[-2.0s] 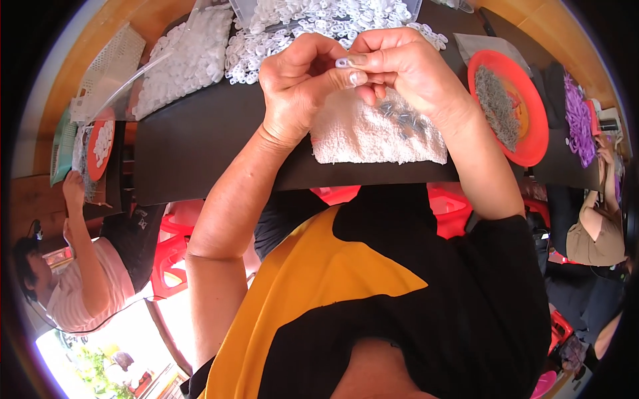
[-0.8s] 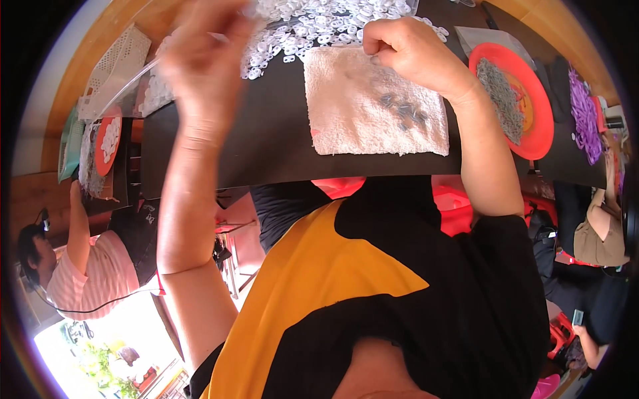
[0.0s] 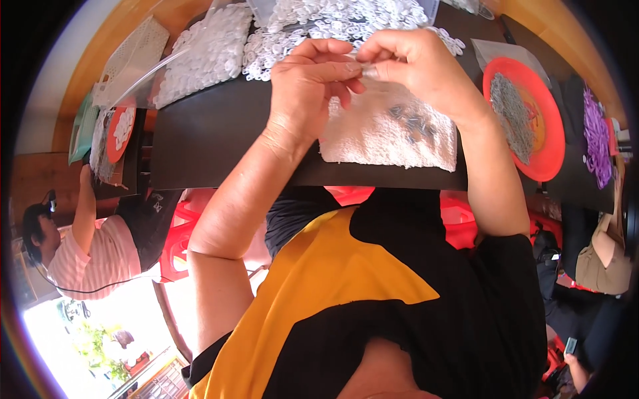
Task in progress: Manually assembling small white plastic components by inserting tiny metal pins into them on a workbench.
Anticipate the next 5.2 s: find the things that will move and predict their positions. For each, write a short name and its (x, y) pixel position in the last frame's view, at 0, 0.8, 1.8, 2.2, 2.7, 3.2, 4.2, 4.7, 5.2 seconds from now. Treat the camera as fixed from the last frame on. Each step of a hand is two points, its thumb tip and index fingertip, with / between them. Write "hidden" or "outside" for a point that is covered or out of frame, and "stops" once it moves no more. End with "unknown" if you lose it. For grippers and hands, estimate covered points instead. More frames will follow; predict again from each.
small white plastic base piece: (363, 66) hidden hidden hidden (375, 43) (365, 40) (367, 39) (362, 42) (362, 47)
left hand: (352, 65)/(347, 52) (336, 39)/(334, 32) (334, 34)/(336, 29) (341, 23)/(342, 23) (378, 48)/(370, 33) (370, 53)/(360, 31) (361, 43)/(363, 45) (349, 40)/(354, 39) (355, 46)/(356, 43)
right hand: (375, 67)/(371, 63) (368, 60)/(366, 61) (381, 38)/(377, 39) (384, 33)/(381, 35) (381, 33)/(378, 30) (377, 40)/(373, 36) (371, 38)/(368, 41) (373, 43)/(370, 43) (378, 48)/(372, 41)

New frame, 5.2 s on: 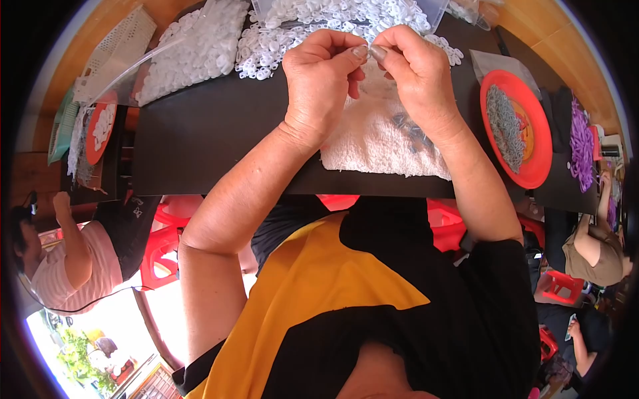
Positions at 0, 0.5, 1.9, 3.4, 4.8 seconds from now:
small white plastic piece with holes: hidden hidden hidden (342, 17) (379, 38)
left hand: (362, 49)/(363, 46) (356, 53)/(357, 52) (365, 53)/(363, 52) (365, 59)/(360, 56) (350, 42)/(345, 41)
right hand: (385, 53)/(380, 46) (373, 55)/(369, 56) (382, 54)/(378, 56) (351, 20)/(349, 17) (383, 39)/(377, 46)

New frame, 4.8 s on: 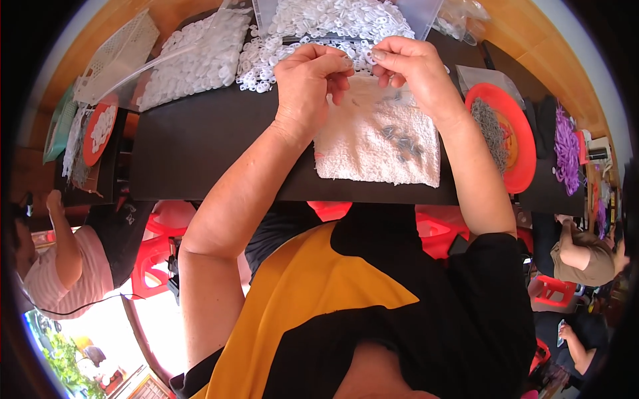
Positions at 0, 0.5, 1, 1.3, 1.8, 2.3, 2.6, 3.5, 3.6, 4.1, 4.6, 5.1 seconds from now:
small white plastic piece with holes: (371, 56) (366, 59) (372, 66) (375, 70) (377, 77) (381, 80) (376, 76) (367, 80) (363, 76) hidden hidden hidden
left hand: (345, 60)/(340, 58) (350, 62)/(345, 60) (371, 76)/(366, 58) (376, 81)/(370, 63) (382, 89)/(375, 64) (384, 98)/(377, 69) (380, 93)/(371, 66) (381, 92)/(369, 73) (381, 91)/(368, 71) outside (334, 84)/(335, 77) (370, 98)/(370, 97)
right hand: (375, 57)/(369, 63) (373, 55)/(365, 62) (380, 57)/(377, 69) (382, 63)/(387, 79) (383, 68)/(385, 84) (387, 69)/(385, 88) (385, 64)/(382, 83) (378, 70)/(373, 90) (377, 68)/(372, 89) (390, 81)/(380, 78) (380, 87)/(375, 84) (388, 73)/(377, 67)

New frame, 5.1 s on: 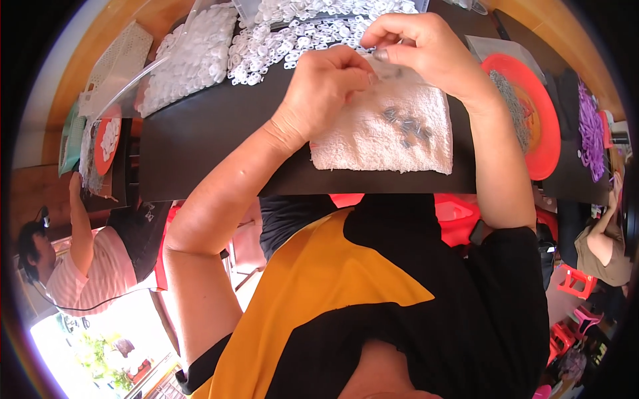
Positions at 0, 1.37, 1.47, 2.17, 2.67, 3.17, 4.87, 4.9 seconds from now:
left hand: (366, 77)/(367, 76) (315, 62)/(311, 61) (301, 61)/(298, 61) (303, 71)/(302, 63) (299, 65)/(296, 60) (339, 42)/(343, 47) (335, 51)/(337, 50) (335, 52)/(336, 51)
right hand: (384, 48)/(370, 42) (358, 67)/(354, 67) (355, 70)/(352, 69) (358, 70)/(357, 70) (365, 57)/(361, 55) (361, 47)/(361, 42) (360, 51)/(353, 45) (359, 52)/(352, 45)

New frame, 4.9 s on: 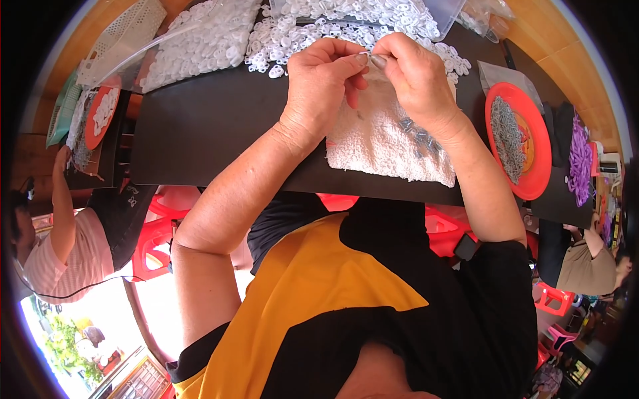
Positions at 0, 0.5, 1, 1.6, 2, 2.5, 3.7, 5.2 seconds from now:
small white plastic base piece: (369, 56) (365, 53) (360, 60) (365, 59) (363, 64) (362, 66) hidden hidden
small white plastic piece with holes: hidden hidden hidden hidden hidden hidden (433, 33) (387, 61)
left hand: (363, 57)/(363, 56) (358, 55)/(358, 55) (357, 62)/(359, 66) (360, 59)/(362, 65) (360, 66)/(360, 72) unknown
right hand: (386, 61)/(381, 54) (382, 59)/(375, 50) (377, 64)/(370, 57) (386, 61)/(376, 53) (381, 67)/(370, 61) (375, 66)/(368, 62) (436, 37)/(431, 27) (391, 63)/(383, 56)

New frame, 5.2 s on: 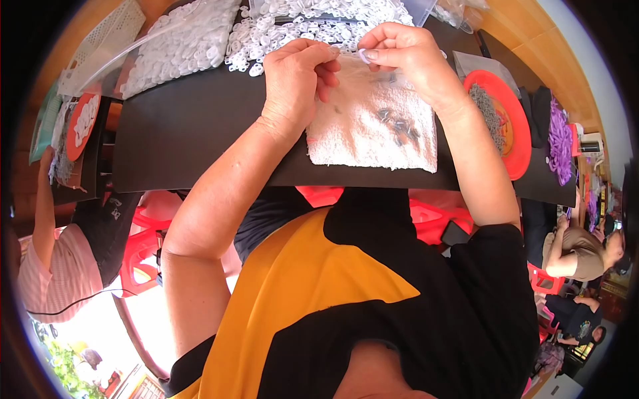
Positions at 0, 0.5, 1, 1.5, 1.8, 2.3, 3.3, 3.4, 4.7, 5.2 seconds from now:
small white plastic piece with holes: (364, 55) (366, 51) hidden hidden hidden (349, 39) (350, 42) (352, 44) (362, 68) (364, 69)
left hand: (331, 50)/(333, 56) (330, 50)/(337, 56) (326, 48)/(329, 53) (327, 49)/(332, 52) (331, 49)/(334, 52) (336, 47)/(335, 52) (348, 54)/(343, 48) (349, 55)/(343, 47) (376, 85)/(365, 60) (379, 87)/(367, 64)
right hand: (369, 57)/(360, 51) (383, 55)/(363, 41) (367, 71)/(359, 70) (362, 75)/(357, 72) (362, 74)/(354, 69) (360, 39)/(351, 30) (364, 40)/(354, 35) (366, 41)/(355, 35) (375, 60)/(369, 73) (375, 60)/(371, 74)

